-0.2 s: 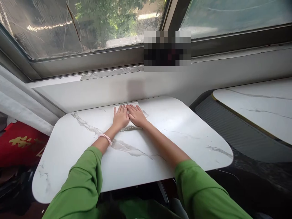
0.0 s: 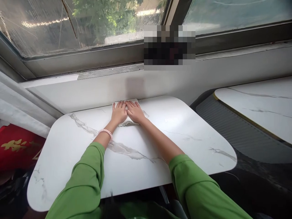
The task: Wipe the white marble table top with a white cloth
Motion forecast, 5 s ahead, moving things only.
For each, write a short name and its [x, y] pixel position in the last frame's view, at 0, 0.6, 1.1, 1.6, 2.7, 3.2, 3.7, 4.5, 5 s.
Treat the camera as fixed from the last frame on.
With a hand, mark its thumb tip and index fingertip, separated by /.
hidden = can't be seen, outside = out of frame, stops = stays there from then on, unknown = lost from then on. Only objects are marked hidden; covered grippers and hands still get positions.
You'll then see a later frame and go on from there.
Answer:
white folded cloth: [127, 113] [127, 115] [135, 165] [124, 154] [113, 131] [112, 177] [101, 142] [98, 120] [88, 161]
left hand: [125, 110]/[126, 104] [125, 112]/[126, 107] [135, 163]/[136, 147] [122, 152]/[122, 137] [111, 127]/[112, 120] [111, 175]/[112, 157] [99, 140]/[100, 130] [94, 119]/[95, 112] [84, 161]/[87, 148]
right hand: [128, 110]/[125, 103] [128, 113]/[125, 105] [137, 164]/[130, 147] [125, 151]/[119, 137] [114, 127]/[111, 119] [114, 176]/[106, 157] [101, 140]/[99, 129] [96, 119]/[95, 112] [87, 163]/[84, 148]

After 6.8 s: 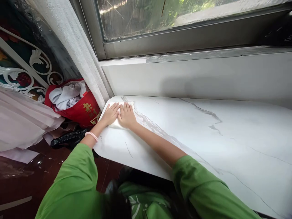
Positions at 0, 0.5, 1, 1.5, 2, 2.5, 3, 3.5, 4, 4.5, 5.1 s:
white folded cloth: [120, 115] [107, 144] [117, 113] [122, 104] [127, 126] [134, 148] [139, 106] [145, 109] [176, 161] [170, 143] [167, 107]
left hand: [118, 111]/[121, 106] [103, 141]/[106, 131] [115, 109]/[117, 104] [121, 100]/[123, 96] [126, 123]/[128, 116] [134, 143]/[137, 132] [138, 102]/[141, 98] [144, 105]/[145, 100] [179, 158]/[175, 141] [170, 137]/[168, 125] [167, 102]/[169, 96]
right hand: [119, 114]/[121, 105] [103, 144]/[106, 131] [116, 111]/[118, 103] [121, 102]/[123, 95] [127, 126]/[128, 115] [135, 148]/[135, 133] [139, 105]/[141, 97] [146, 108]/[146, 100] [179, 163]/[175, 144] [175, 138]/[168, 128] [171, 103]/[169, 96]

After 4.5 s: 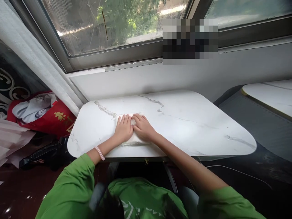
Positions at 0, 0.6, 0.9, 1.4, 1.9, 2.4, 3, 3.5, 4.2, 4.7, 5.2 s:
white folded cloth: [133, 130] [129, 104] [133, 109] [154, 137] [153, 126] [147, 101] [155, 112] [175, 134] [164, 103] [165, 99] [183, 121]
left hand: [131, 125]/[130, 117] [128, 101]/[129, 96] [131, 105]/[131, 100] [158, 132]/[153, 122] [153, 122]/[152, 113] [146, 97]/[147, 92] [155, 109]/[152, 102] [179, 133]/[173, 121] [165, 99]/[164, 94] [164, 95]/[163, 91] [188, 119]/[182, 109]
right hand: [134, 125]/[130, 119] [131, 101]/[129, 96] [134, 106]/[132, 100] [159, 133]/[153, 121] [155, 121]/[151, 113] [149, 97]/[146, 92] [156, 110]/[153, 102] [180, 131]/[173, 119] [167, 98]/[163, 94] [166, 95]/[162, 91] [188, 118]/[181, 109]

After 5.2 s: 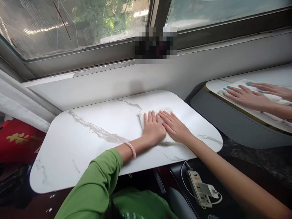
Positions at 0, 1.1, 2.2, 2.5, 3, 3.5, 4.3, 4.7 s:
white folded cloth: [160, 127] [161, 111] [177, 121] [196, 135] [189, 124] [169, 98] [185, 118] [192, 135]
left hand: [163, 124]/[157, 114] [163, 106]/[159, 100] [180, 117]/[173, 108] [202, 132]/[193, 119] [195, 120]/[188, 110] [170, 93]/[168, 89] [189, 114]/[185, 106] [196, 132]/[190, 120]
right hand: [163, 123]/[157, 113] [163, 105]/[157, 100] [179, 117]/[171, 107] [200, 131]/[190, 120] [193, 118]/[185, 112] [171, 93]/[166, 90] [189, 114]/[183, 106] [196, 131]/[188, 120]

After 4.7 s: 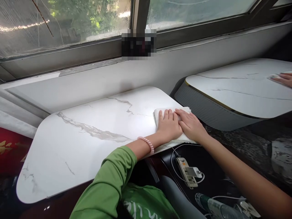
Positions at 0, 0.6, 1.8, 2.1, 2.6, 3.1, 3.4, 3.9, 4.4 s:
white folded cloth: [176, 125] [144, 105] [152, 129] [153, 134] [125, 108] [121, 102] [124, 114] [130, 145] [108, 117]
left hand: [179, 122]/[174, 112] [145, 99]/[143, 95] [156, 125]/[151, 115] [158, 132]/[152, 120] [125, 104]/[124, 99] [120, 100]/[120, 95] [124, 110]/[123, 104] unknown
right hand: [179, 121]/[172, 112] [146, 99]/[142, 95] [156, 124]/[149, 115] [158, 129]/[151, 120] [127, 104]/[124, 99] [122, 99]/[119, 96] [126, 109]/[123, 103] [131, 143]/[125, 131] [108, 113]/[105, 108]

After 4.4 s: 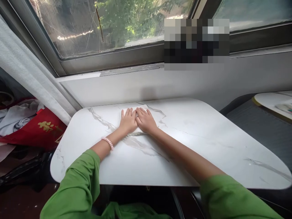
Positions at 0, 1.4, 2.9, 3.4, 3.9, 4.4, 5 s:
white folded cloth: [136, 120] [134, 167] [116, 137] [112, 167] [102, 121] [103, 115] [93, 150]
left hand: [136, 118]/[136, 111] [133, 165]/[135, 149] [112, 135]/[114, 125] [109, 163]/[110, 147] [99, 117]/[101, 112] [99, 112]/[101, 107] [91, 146]/[94, 135]
right hand: [138, 117]/[135, 111] [137, 166]/[134, 148] [115, 136]/[115, 126] [111, 165]/[109, 149] [101, 118]/[102, 111] [101, 112]/[101, 107] [92, 149]/[93, 136]

